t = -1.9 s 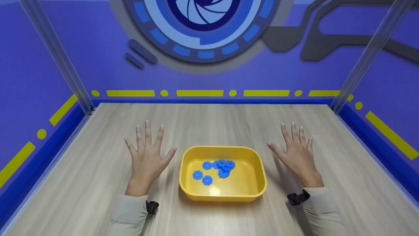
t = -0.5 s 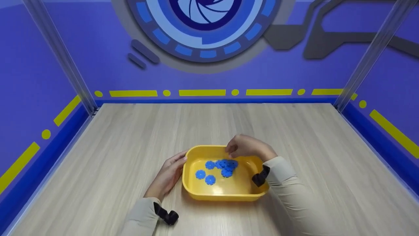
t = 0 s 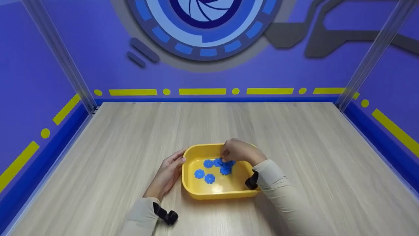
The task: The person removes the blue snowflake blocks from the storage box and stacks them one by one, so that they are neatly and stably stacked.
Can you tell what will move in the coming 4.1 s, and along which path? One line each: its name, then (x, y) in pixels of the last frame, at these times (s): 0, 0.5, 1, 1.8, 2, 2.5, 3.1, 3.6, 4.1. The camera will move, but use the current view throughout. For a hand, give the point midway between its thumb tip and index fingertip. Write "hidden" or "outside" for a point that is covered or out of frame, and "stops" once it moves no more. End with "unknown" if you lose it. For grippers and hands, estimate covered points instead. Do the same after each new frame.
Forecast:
blue snowflake block: (223, 163) (223, 163) (223, 164) (227, 165) (230, 161) (240, 151) (263, 145) (273, 151) (279, 157)
right hand: (224, 161) (225, 164) (227, 166) (229, 163) (231, 160) (243, 150) (266, 146) (277, 151) (283, 155)

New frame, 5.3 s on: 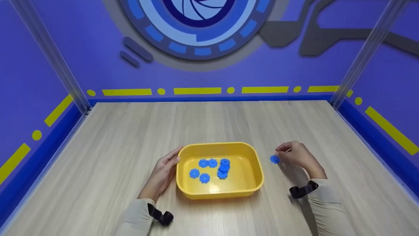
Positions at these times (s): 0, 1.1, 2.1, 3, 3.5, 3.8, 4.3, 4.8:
right hand: (279, 154) (249, 148) (226, 165) (226, 171) (225, 171) (226, 172) (228, 169) (229, 163)

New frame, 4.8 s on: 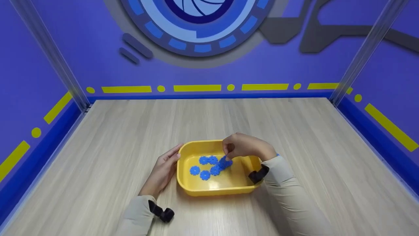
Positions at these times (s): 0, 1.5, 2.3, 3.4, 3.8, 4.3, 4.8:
blue snowflake block: (225, 161) (263, 147) (273, 153) stops
right hand: (229, 160) (267, 147) (277, 152) (279, 154) (279, 154) (278, 152) (273, 145)

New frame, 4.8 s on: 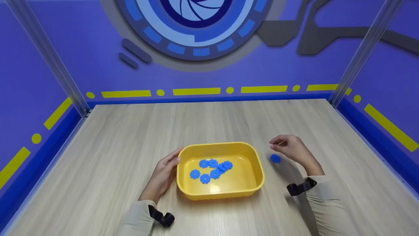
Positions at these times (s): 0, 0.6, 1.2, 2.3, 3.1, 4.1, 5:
blue snowflake block: (228, 165) (228, 165) (228, 165) (226, 166) (229, 163) (250, 153) (270, 152)
right hand: (273, 148) (251, 145) (231, 159) (231, 169) (231, 162) (254, 152) (273, 152)

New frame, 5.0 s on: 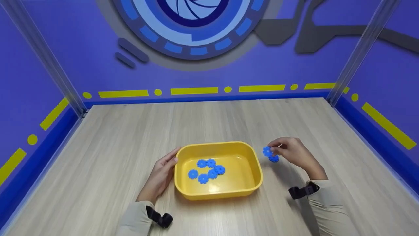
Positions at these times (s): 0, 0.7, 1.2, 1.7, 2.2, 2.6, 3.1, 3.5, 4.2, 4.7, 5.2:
right hand: (271, 151) (277, 152) (278, 155) (279, 156) (278, 156) (278, 156) (277, 156) (273, 149) (247, 145) (230, 153) (222, 165)

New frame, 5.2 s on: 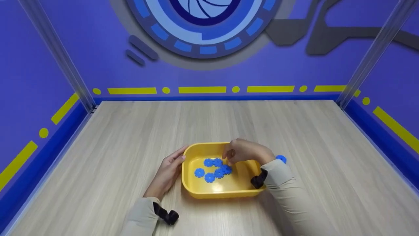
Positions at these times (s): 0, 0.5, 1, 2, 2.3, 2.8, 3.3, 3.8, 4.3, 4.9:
blue snowflake block: (227, 169) (226, 169) (228, 169) (238, 154) (248, 152) (262, 152) (272, 151) (280, 154) (282, 156) (282, 158)
right hand: (229, 165) (230, 172) (231, 171) (241, 155) (250, 152) (265, 151) (275, 151) (283, 153) (285, 155) (285, 158)

